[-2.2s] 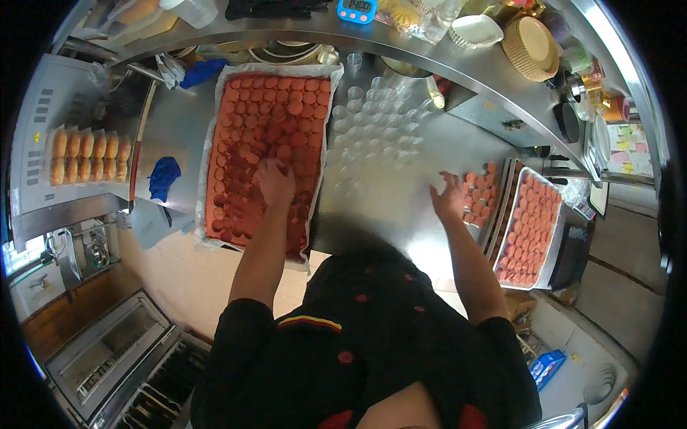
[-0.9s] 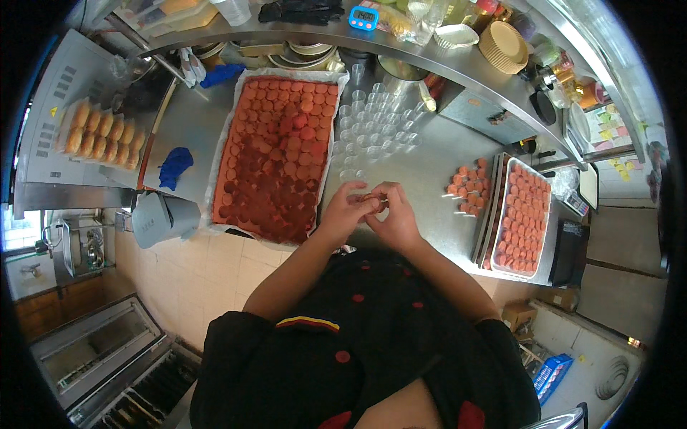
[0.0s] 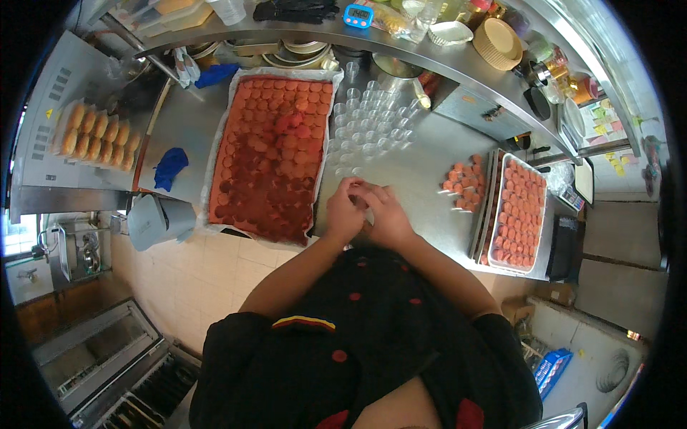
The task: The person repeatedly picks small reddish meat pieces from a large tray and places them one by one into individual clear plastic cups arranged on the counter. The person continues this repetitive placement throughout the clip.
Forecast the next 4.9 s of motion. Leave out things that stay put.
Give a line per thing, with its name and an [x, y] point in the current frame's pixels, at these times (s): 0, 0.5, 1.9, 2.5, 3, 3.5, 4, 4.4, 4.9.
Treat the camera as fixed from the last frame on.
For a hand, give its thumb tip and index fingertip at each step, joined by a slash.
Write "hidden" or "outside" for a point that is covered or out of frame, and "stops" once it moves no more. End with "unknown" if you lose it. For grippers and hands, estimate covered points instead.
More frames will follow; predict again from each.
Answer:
round red piece: [359, 198] [374, 200] hidden hidden hidden hidden hidden hidden hidden
round red piece: hidden hidden [370, 175] [368, 195] [362, 200] [368, 195] [434, 188] [438, 184] [438, 184]
small clear plastic cup: hidden hidden [378, 186] [375, 203] [368, 210] [374, 205] [433, 190] [437, 186] [437, 186]
round red piece: hidden hidden hidden hidden hidden hidden hidden [286, 177] [370, 174]
small clear plastic cup: hidden hidden hidden hidden hidden hidden [406, 140] [404, 147] [383, 185]
left hand: [362, 194]/[359, 181] [373, 198]/[369, 189] [365, 186]/[363, 177] [372, 192]/[367, 181] [362, 192]/[363, 188] [366, 190]/[362, 180] [313, 179]/[307, 174] [297, 178]/[289, 178] [366, 173]/[362, 165]
right hand: [364, 214]/[357, 192] [372, 211]/[374, 190] [367, 197]/[371, 174] [365, 206]/[368, 182] [361, 210]/[362, 188] [369, 209]/[369, 184] [429, 194]/[437, 177] [402, 154]/[409, 137] [377, 192]/[382, 168]

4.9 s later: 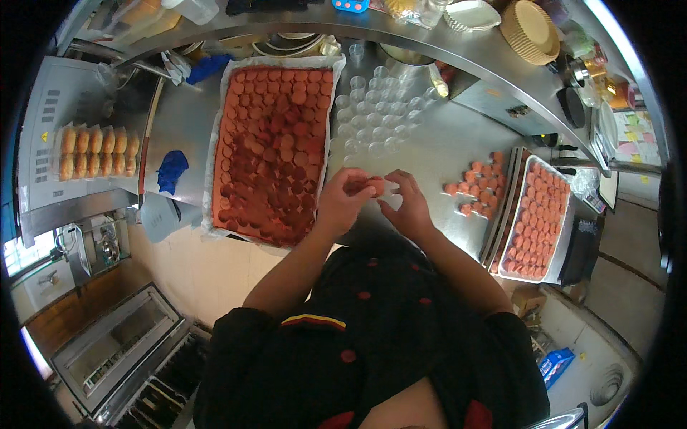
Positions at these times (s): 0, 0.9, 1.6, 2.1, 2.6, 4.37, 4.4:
round red piece: [375, 187] [367, 210] [370, 209] [384, 206] [448, 205] hidden hidden
small clear plastic cup: [391, 194] [377, 220] [377, 217] [386, 216] [446, 205] hidden hidden
left hand: [369, 186]/[365, 175] [372, 210]/[371, 195] [372, 201]/[372, 193] [380, 200]/[377, 191] [342, 197]/[339, 189] [367, 218]/[361, 199] [367, 218]/[361, 200]
right hand: [383, 203]/[389, 177] [367, 225]/[365, 203] [368, 227]/[370, 202] [380, 221]/[381, 197] [446, 213]/[454, 197] [363, 229]/[366, 208] [362, 229]/[365, 209]

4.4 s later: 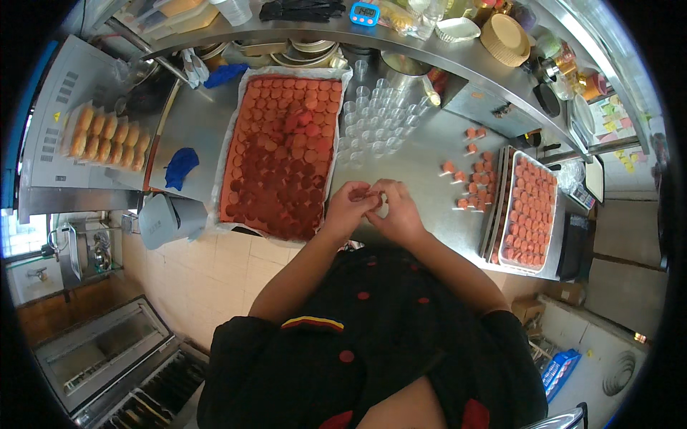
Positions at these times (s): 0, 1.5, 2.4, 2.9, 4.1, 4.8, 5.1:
round red piece: [374, 198] [462, 223] hidden hidden hidden hidden hidden
small clear plastic cup: [382, 207] [460, 224] hidden hidden hidden hidden hidden
round red piece: hidden hidden [290, 144] [346, 157] [373, 193] [385, 192] [395, 191]
small clear plastic cup: hidden hidden [384, 159] [394, 187] [383, 205] [390, 202] [400, 202]
left hand: [376, 199]/[369, 186] [340, 208]/[337, 202] [303, 156]/[294, 141] [351, 170]/[344, 153] [377, 190]/[378, 182] [382, 187]/[381, 180] [391, 190]/[387, 178]
right hand: [371, 211]/[375, 188] [457, 216]/[476, 218] [384, 173]/[382, 163] [386, 199]/[394, 176] [374, 209]/[375, 184] [385, 206]/[385, 180] [392, 207]/[397, 183]

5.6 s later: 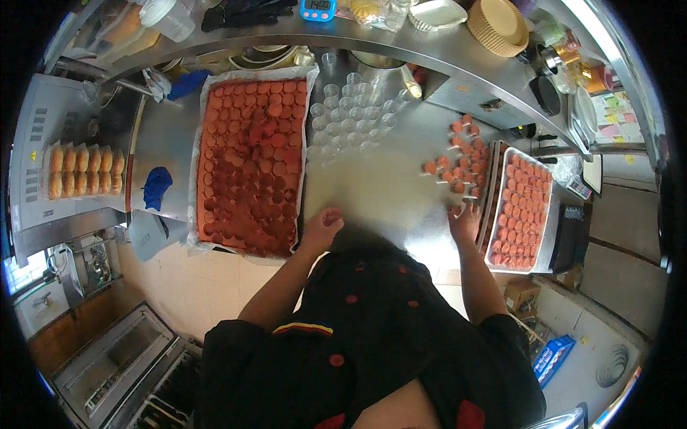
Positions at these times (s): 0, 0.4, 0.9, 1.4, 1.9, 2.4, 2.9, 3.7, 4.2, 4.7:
round red piece: hidden hidden [259, 166] [272, 195] [320, 216] [335, 241] [354, 242] [385, 224] [443, 209] [441, 209]
small clear plastic cup: hidden hidden [380, 157] [389, 171] [347, 213] [348, 250] [362, 253] [387, 235] [440, 210] [439, 211]
left hand: [340, 219]/[337, 212] [268, 175]/[259, 170] [271, 168]/[261, 163] [288, 196]/[274, 184] [335, 219]/[324, 193] [344, 233]/[338, 212] [359, 222]/[362, 211] [377, 213]/[382, 204] [358, 222]/[356, 227] [295, 228]/[288, 227]
right hand: [451, 210]/[463, 198] [392, 158]/[388, 139] [379, 163]/[378, 154] [383, 176]/[385, 169] [346, 217]/[344, 186] [338, 241]/[349, 205] [355, 245]/[355, 223] [379, 234]/[387, 214] [436, 207]/[440, 190] [407, 112]/[408, 110]

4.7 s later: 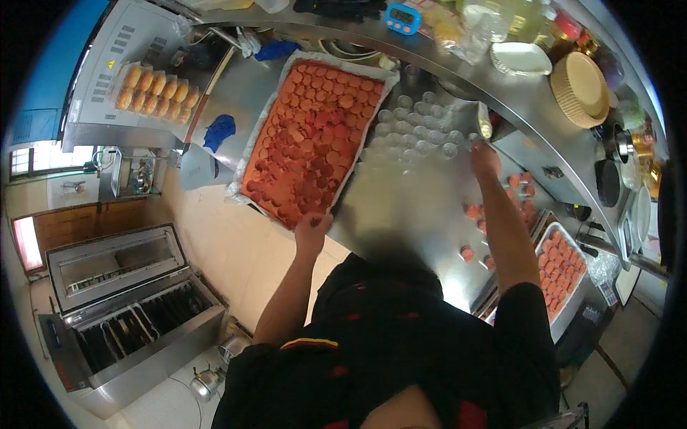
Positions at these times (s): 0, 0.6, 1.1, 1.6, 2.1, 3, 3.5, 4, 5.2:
round red piece: hidden [298, 145] [341, 208] [362, 215] [373, 215] [374, 221] [391, 224] [443, 241] [462, 244]
small clear plastic cup: [474, 140] [415, 240] [353, 222] [369, 226] [379, 228] [375, 234] [389, 233] [441, 241] [459, 245]
left hand: [326, 218]/[322, 215] [311, 146]/[305, 141] [352, 212]/[355, 193] [366, 208]/[366, 191] [381, 210]/[382, 195] [382, 210]/[387, 200] [390, 214]/[396, 199] [334, 161]/[330, 155] [350, 204]/[350, 178]
right hand: [472, 148]/[474, 145] [407, 245]/[426, 226] [357, 221]/[366, 195] [365, 223]/[374, 199] [369, 223]/[379, 202] [372, 231]/[382, 208] [382, 230]/[396, 211] [438, 247]/[450, 233] [372, 216]/[382, 192]

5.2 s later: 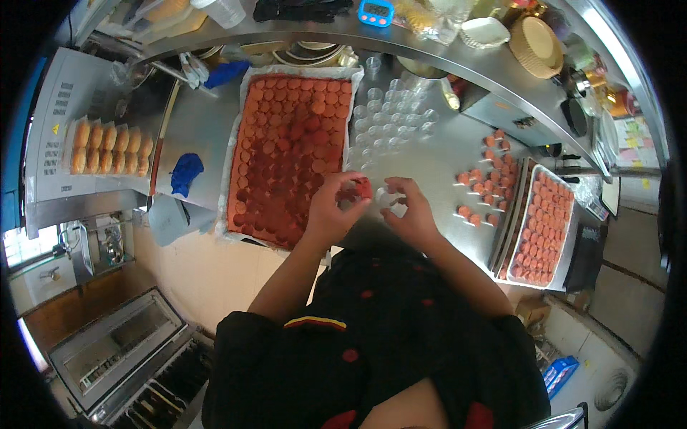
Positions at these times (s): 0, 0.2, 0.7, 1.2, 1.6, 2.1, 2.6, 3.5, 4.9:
round red piece: [363, 189] [388, 205] [388, 217] [388, 217] [393, 214] [404, 213] [454, 203] [468, 192] [468, 192]
small clear plastic cup: [389, 198] [399, 214] [398, 227] [396, 224] [399, 227] [407, 226] [452, 204] [466, 194] [466, 194]
round red piece: hidden hidden hidden hidden hidden hidden hidden [309, 145] [398, 211]
small clear plastic cup: hidden hidden hidden hidden hidden hidden hidden [429, 195] [407, 220]
left hand: [365, 202]/[359, 177] [385, 213]/[386, 190] [386, 212]/[384, 192] [392, 207]/[389, 194] [391, 205]/[392, 196] [398, 205]/[403, 196] [386, 216]/[383, 203] [323, 150]/[312, 145] [397, 207]/[395, 197]
right hand: [385, 209]/[389, 183] [387, 217]/[391, 190] [385, 221]/[392, 199] [384, 223]/[389, 200] [391, 224]/[394, 198] [398, 226]/[404, 201] [449, 209]/[457, 194] [421, 201]/[428, 193] [393, 221]/[402, 202]

